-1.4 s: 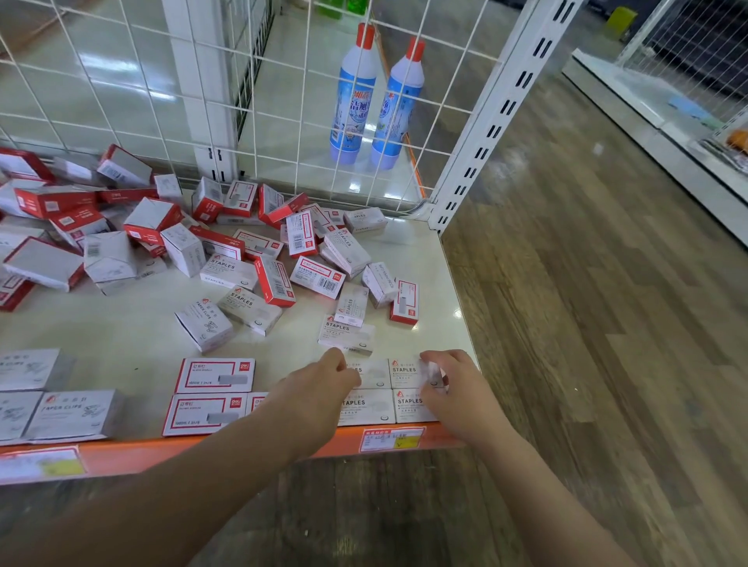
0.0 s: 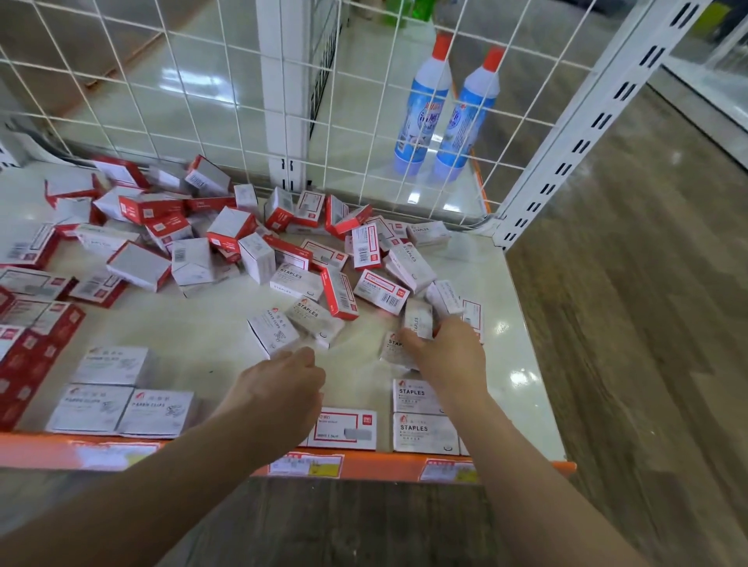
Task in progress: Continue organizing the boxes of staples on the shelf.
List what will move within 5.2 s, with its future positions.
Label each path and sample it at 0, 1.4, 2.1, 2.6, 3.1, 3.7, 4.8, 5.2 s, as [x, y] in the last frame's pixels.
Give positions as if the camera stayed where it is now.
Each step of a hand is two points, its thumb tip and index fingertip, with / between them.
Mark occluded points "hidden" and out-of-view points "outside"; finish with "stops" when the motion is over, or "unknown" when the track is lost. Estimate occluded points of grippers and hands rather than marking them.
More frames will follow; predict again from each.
white staples box: [417, 318] [363, 381] [360, 368] [409, 374] [486, 381] [480, 370] [466, 369] [465, 367]
left hand: [337, 385]/[337, 371] [346, 374]/[348, 383] [330, 361]/[331, 355] [355, 366]/[359, 348] [444, 420]/[459, 374] [466, 421]/[476, 376] [418, 423]/[430, 377] [404, 425]/[423, 377]
right hand: [394, 327]/[416, 327] [383, 346]/[380, 336] [384, 377]/[383, 341] [432, 386]/[428, 349] [509, 397]/[503, 359] [511, 383]/[494, 348] [467, 361]/[469, 335] [423, 368]/[425, 343]

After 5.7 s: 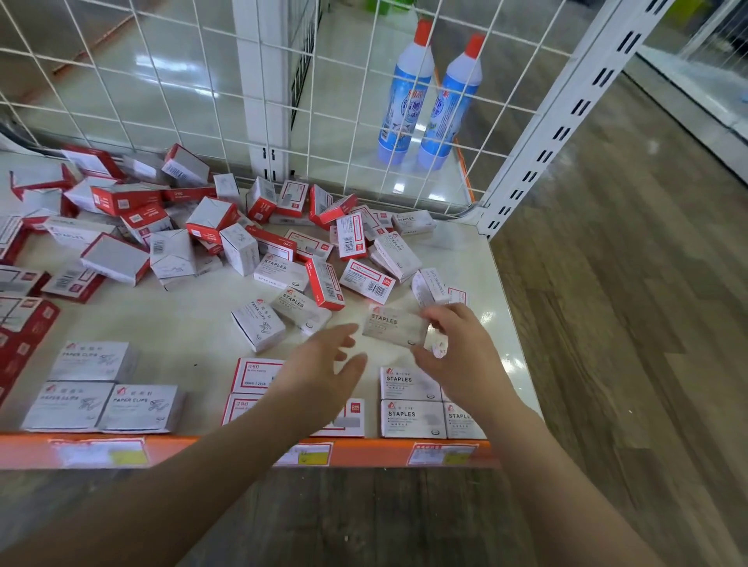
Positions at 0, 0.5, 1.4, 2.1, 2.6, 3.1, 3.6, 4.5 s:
white staples box: [395, 326] [386, 358] [413, 342] [407, 349] stops
white paper clips box: [429, 288] [429, 288] [429, 288] [429, 288] [429, 288] [429, 288] [429, 288] [359, 322]
left hand: [367, 348]/[363, 315] [363, 357]/[358, 350] [368, 361]/[367, 343] [391, 372]/[388, 331] [395, 375]/[394, 338] [396, 364]/[403, 339] [388, 373]/[395, 348] [335, 314]/[346, 312]
right hand: [410, 344]/[412, 308] [402, 374]/[403, 334] [435, 357]/[431, 319] [433, 358]/[425, 333] [442, 354]/[423, 331] [452, 311]/[450, 295] [433, 291]/[444, 290] [385, 321]/[375, 315]

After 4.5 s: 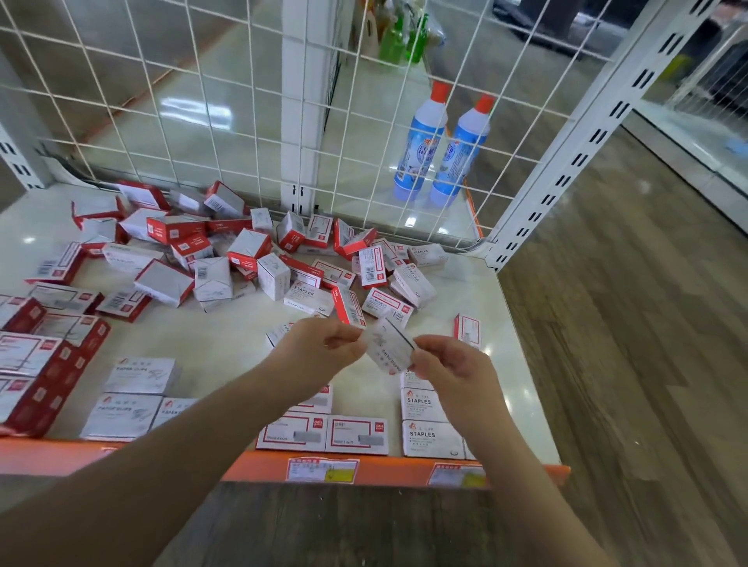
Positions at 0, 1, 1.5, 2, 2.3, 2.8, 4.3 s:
white paper clips box: [388, 345] [379, 341] [364, 351] [360, 356] [349, 356] [301, 345] [201, 380]
left hand: [367, 337]/[375, 336] [352, 359]/[359, 357] [338, 356]/[339, 338] [332, 361]/[337, 344] [323, 358]/[327, 348] [179, 383]/[193, 346] [175, 400]/[176, 334]
right hand: [412, 345]/[403, 339] [404, 334]/[407, 325] [372, 364]/[375, 323] [368, 371]/[374, 334] [356, 377]/[363, 335] [303, 364]/[312, 333] [211, 386]/[214, 352]

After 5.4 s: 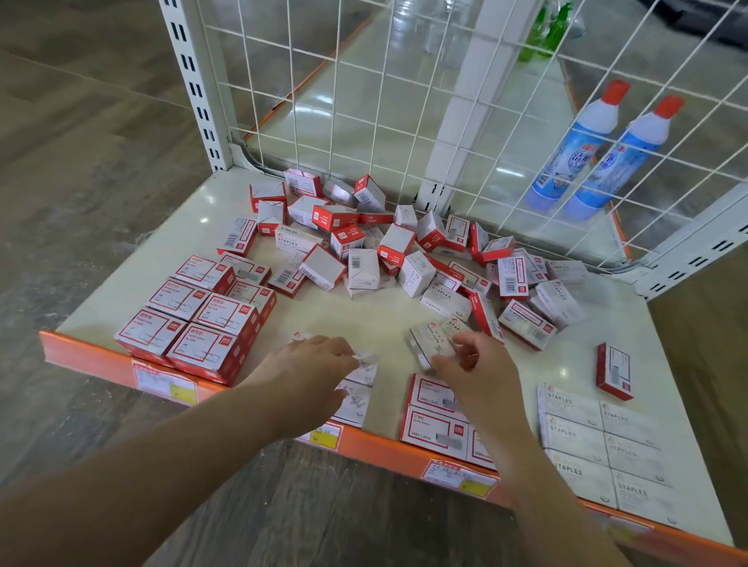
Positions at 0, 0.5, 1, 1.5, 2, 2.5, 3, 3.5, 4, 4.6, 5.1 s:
white paper clips box: [430, 345] [431, 335] [406, 328] [403, 345] [401, 337] [367, 320] [326, 317] [315, 315] [312, 314] [325, 315] [325, 315]
left hand: [358, 379]/[375, 346] [360, 364]/[374, 340] [384, 329]/[386, 315] [376, 345]/[378, 324] [356, 350]/[356, 323] [316, 340]/[323, 314] [312, 334]/[315, 329] [313, 328]/[317, 306] [308, 326]/[310, 302] [330, 334]/[341, 297] [346, 317]/[347, 309]
right hand: [433, 348]/[445, 332] [429, 340]/[443, 333] [403, 341]/[418, 307] [408, 361]/[419, 320] [406, 348]/[413, 314] [379, 329]/[385, 295] [345, 328]/[349, 296] [338, 331]/[338, 297] [340, 332]/[339, 294] [371, 327]/[371, 296] [421, 278]/[434, 258]

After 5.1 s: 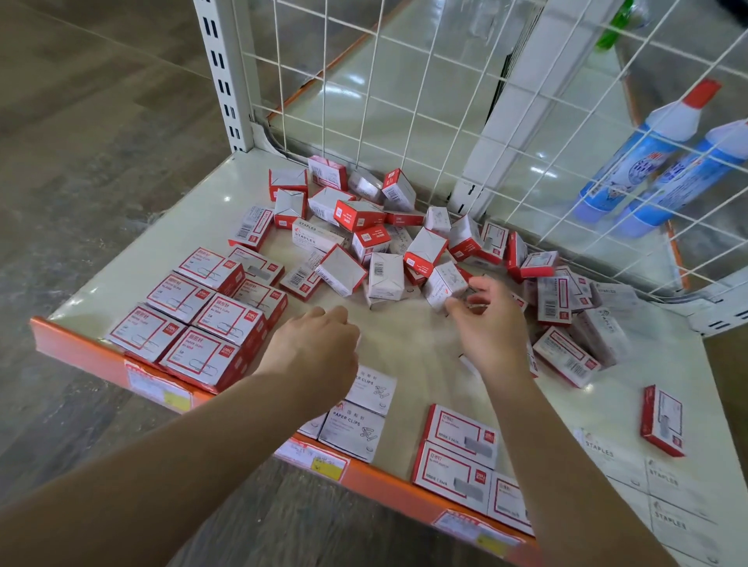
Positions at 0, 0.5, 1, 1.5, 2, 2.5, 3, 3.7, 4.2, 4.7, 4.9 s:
white paper clips box: [445, 285] [447, 290] [417, 354] [411, 359] [415, 352] [418, 368] [420, 352] [381, 355] [384, 355] [392, 355] [392, 355]
left hand: [363, 334]/[364, 322] [359, 348]/[366, 321] [401, 354]/[400, 300] [388, 334]/[389, 331] [380, 358]/[387, 354] [390, 365]/[390, 361] [368, 354]/[358, 325] [352, 354]/[370, 316] [363, 358]/[382, 327] [417, 383]/[432, 353] [455, 423]/[471, 395]
right hand: [451, 294]/[467, 272] [458, 297]/[466, 272] [433, 344]/[424, 304] [408, 385]/[419, 335] [429, 375]/[440, 327] [427, 378]/[439, 332] [428, 365]/[441, 330] [400, 360]/[398, 336] [399, 363]/[400, 336] [498, 380]/[491, 368] [536, 384]/[538, 373]

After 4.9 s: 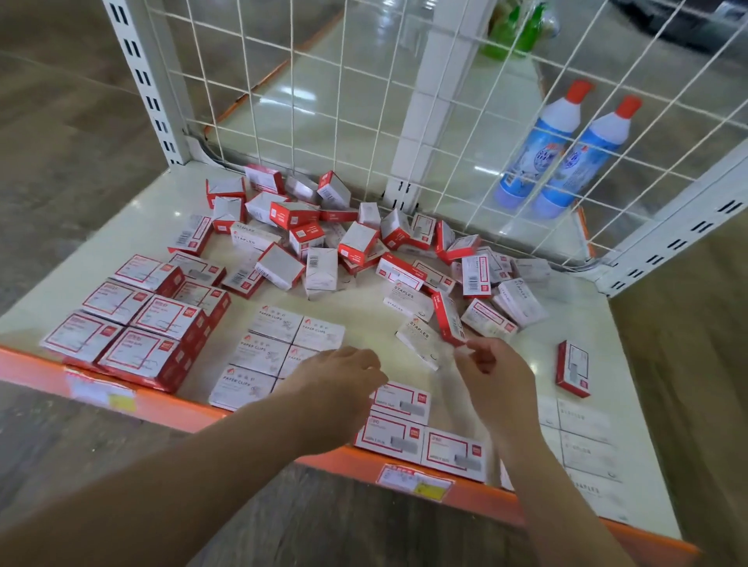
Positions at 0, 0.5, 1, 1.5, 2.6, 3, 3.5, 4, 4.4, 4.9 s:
red and white staples box: [449, 318] [449, 315] [457, 318] [407, 352] [399, 366] [396, 367] [409, 374] [420, 380] [466, 399] [463, 413]
left hand: [385, 386]/[401, 362] [391, 403]/[407, 386] [407, 377]/[419, 355] [366, 328]/[378, 337] [370, 335]/[371, 368] [364, 372]/[360, 356] [375, 384]/[372, 360] [386, 378]/[387, 361] [411, 414]/[429, 383] [408, 423]/[426, 386]
right hand: [459, 347]/[462, 338] [450, 330]/[455, 345] [466, 331]/[468, 330] [422, 374]/[435, 343] [418, 375]/[413, 349] [415, 389]/[426, 351] [426, 393]/[429, 347] [437, 402]/[436, 365] [483, 416]/[482, 382] [481, 427]/[478, 395]

